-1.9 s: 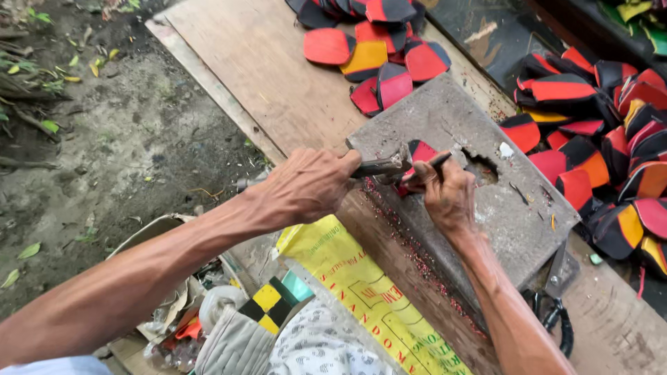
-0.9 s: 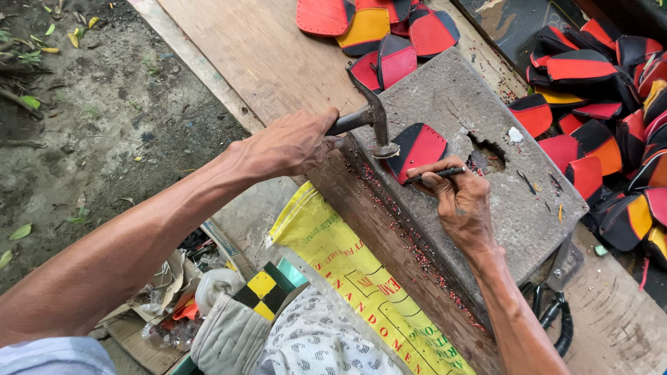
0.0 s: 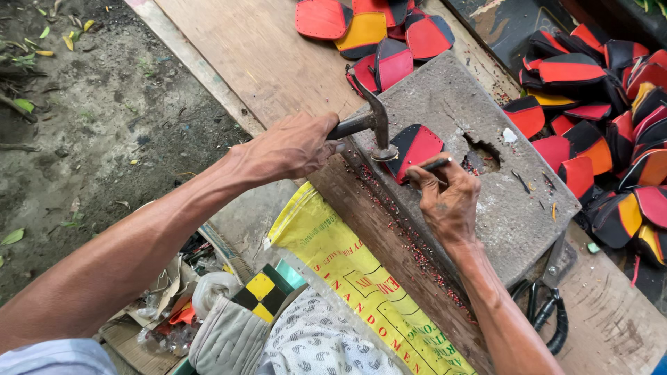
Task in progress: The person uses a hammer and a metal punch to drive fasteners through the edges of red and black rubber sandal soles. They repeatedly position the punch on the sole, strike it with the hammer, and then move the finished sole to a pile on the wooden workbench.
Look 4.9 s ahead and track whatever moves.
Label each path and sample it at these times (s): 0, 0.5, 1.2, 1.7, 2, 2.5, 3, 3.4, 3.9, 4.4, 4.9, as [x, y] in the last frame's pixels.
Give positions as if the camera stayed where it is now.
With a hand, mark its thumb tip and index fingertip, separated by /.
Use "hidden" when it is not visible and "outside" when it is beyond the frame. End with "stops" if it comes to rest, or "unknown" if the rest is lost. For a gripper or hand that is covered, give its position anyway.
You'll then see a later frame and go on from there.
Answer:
claw hammer: [351, 126] [421, 135] [406, 21] [361, 151] [389, 161] [387, 165] [354, 114] [380, 100] [398, 107] [405, 124] [426, 112]
metal punch: [431, 167] [419, 166] [418, 159] [510, 169] [514, 168] [521, 166] [530, 164] [444, 155] [443, 173] [446, 168] [460, 153]
red and black sole piece: [414, 151] [406, 159] [422, 140] [470, 148] [480, 171] [487, 183] [471, 156] [400, 137] [426, 143] [412, 149] [411, 150]
left hand: [347, 148]/[321, 139] [405, 146]/[391, 139] [405, 142]/[388, 138] [363, 166]/[362, 149] [414, 160]/[417, 127] [442, 161]/[445, 131] [360, 131]/[341, 124] [373, 146]/[384, 118] [382, 139]/[395, 128] [386, 163]/[398, 135] [406, 141]/[405, 122]
right hand: [416, 165]/[417, 171] [408, 164]/[416, 162] [410, 162]/[413, 162] [532, 141]/[520, 140] [522, 177]/[516, 164] [541, 182]/[528, 174] [528, 163]/[513, 165] [428, 154]/[426, 151] [432, 172]/[435, 165] [429, 166]/[434, 168] [447, 150]/[446, 153]

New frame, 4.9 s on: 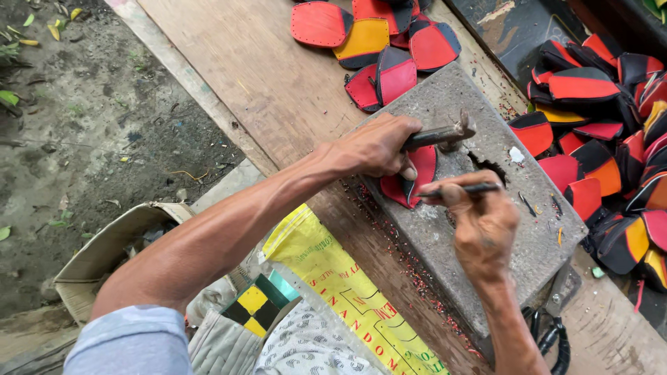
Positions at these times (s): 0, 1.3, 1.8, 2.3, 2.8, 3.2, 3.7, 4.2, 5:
claw hammer: [427, 138] [347, 91] [403, 150] [392, 133] [405, 126] [452, 127] [405, 142] [424, 136] [410, 160]
metal punch: [461, 190] [416, 171] [403, 171] [422, 167] [418, 176] [416, 178] [424, 173] [422, 182] [424, 184]
red and black sole piece: [410, 175] [407, 167] [399, 176] [404, 173] [406, 170] [407, 177] [403, 177] [405, 174] [403, 187]
left hand: [405, 166]/[405, 146] [360, 135]/[325, 128] [407, 163]/[383, 158] [387, 163]/[351, 151] [400, 160]/[370, 141] [449, 165]/[432, 153] [399, 171]/[368, 164] [416, 165]/[382, 152] [405, 189]/[377, 178]
right hand: [447, 186]/[446, 187] [403, 177]/[401, 174] [395, 175]/[395, 172] [406, 177]/[409, 178] [405, 181]/[403, 180] [410, 181]/[403, 180] [415, 181]/[411, 179] [411, 188]/[404, 184] [413, 188]/[416, 174]

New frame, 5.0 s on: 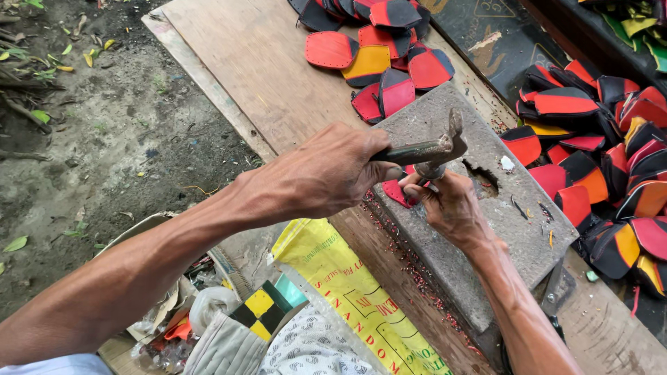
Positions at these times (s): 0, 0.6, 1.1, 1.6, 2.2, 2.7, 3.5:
claw hammer: [406, 154] [448, 117] [410, 159] [320, 137] [394, 182] [399, 193] [313, 115]
metal punch: [422, 181] [427, 185] [418, 188] [468, 172] [503, 200] [580, 197] [653, 223]
red and black sole piece: [402, 186] [404, 179] [398, 181] [415, 173] [520, 175] [412, 100] [399, 97]
orange-red and black sole piece: [573, 204] [573, 204] [573, 204] [573, 204] [573, 204] [585, 202] [603, 199]
left hand: [402, 173]/[377, 167] [436, 141]/[403, 138] [402, 173]/[379, 171] [319, 149]/[316, 135] [420, 191]/[445, 151] [425, 97]/[405, 54] [315, 128]/[310, 109]
right hand: [411, 186]/[413, 172] [412, 189]/[411, 187] [407, 193]/[407, 189] [447, 169]/[456, 154] [506, 178]/[530, 165] [556, 188]/[565, 187] [625, 208]/[632, 212]

